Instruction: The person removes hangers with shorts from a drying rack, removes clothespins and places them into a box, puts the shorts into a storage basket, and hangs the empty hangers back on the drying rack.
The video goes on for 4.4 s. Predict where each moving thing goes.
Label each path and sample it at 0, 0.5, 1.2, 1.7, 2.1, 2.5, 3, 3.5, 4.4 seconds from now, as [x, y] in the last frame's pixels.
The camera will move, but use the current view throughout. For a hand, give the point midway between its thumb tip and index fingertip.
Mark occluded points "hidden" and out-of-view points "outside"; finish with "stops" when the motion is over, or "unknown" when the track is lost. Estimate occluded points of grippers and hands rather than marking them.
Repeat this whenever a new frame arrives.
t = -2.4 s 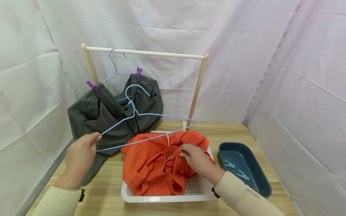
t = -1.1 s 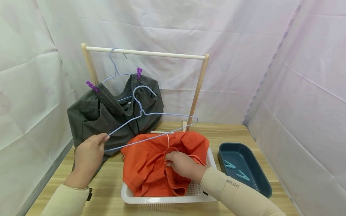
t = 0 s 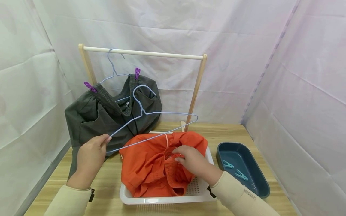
empty light blue wire hanger: [147, 124] [147, 122] [146, 120] [142, 116] [140, 113] [139, 108] [144, 99] [156, 90] [170, 82]
left hand: [107, 139] [108, 139] [108, 138] [102, 134] [101, 131] [101, 126] [108, 115] [120, 104] [136, 91]
right hand: [174, 158] [187, 150] [208, 155] [213, 163] [214, 168] [212, 171] [212, 171] stops

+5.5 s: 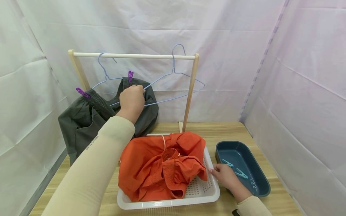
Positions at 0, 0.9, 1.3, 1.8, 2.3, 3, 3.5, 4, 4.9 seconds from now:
empty light blue wire hanger: [173, 83] [177, 85] [178, 88] [179, 88] [178, 88] [179, 87] [179, 87] [180, 88] [180, 92]
left hand: [142, 90] [147, 94] [148, 95] [149, 96] [150, 97] [150, 97] [151, 99] [152, 102] [148, 107]

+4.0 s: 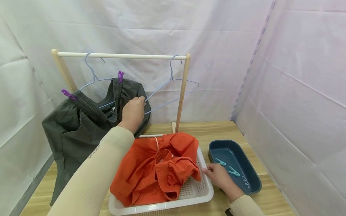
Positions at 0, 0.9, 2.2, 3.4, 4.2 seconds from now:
left hand: [143, 103] [139, 108] [118, 144] [122, 146] [122, 149]
right hand: [204, 173] [204, 173] [196, 145] [179, 135] [178, 137]

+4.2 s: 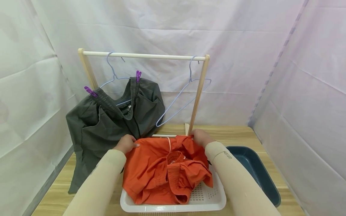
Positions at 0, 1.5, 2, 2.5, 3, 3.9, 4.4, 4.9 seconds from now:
orange shorts: [165, 170] [168, 169] [172, 170] [175, 176] [176, 177] stops
left hand: [136, 147] [146, 145] [162, 163] [167, 185] unknown
right hand: [192, 140] [196, 141] [202, 159] [201, 183] [195, 194] [200, 194] [197, 192] [204, 180]

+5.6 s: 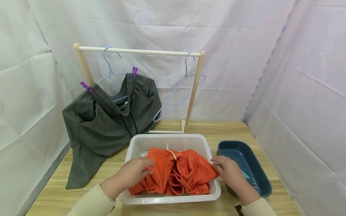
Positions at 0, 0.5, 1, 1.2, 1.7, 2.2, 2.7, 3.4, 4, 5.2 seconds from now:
left hand: [152, 173] [143, 164] [129, 154] [127, 153] [117, 150] [105, 146] [93, 137] [70, 113] [70, 102] [77, 102]
right hand: [213, 165] [219, 167] [220, 173] [221, 175] [221, 181] [218, 182] [215, 185] stops

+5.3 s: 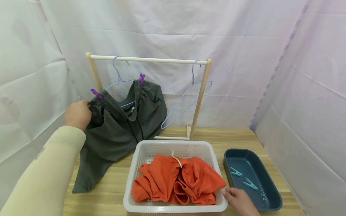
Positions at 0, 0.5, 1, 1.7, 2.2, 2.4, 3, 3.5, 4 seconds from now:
dark gray shorts on a blue hanger with purple clothespins: [117, 126] [115, 124] [115, 123] [116, 122] [117, 123] [117, 125] [118, 133] [118, 140] [117, 144]
left hand: [86, 107] [80, 105] [78, 105] [78, 105] [77, 106] [75, 107] [77, 114] [79, 119] [77, 125]

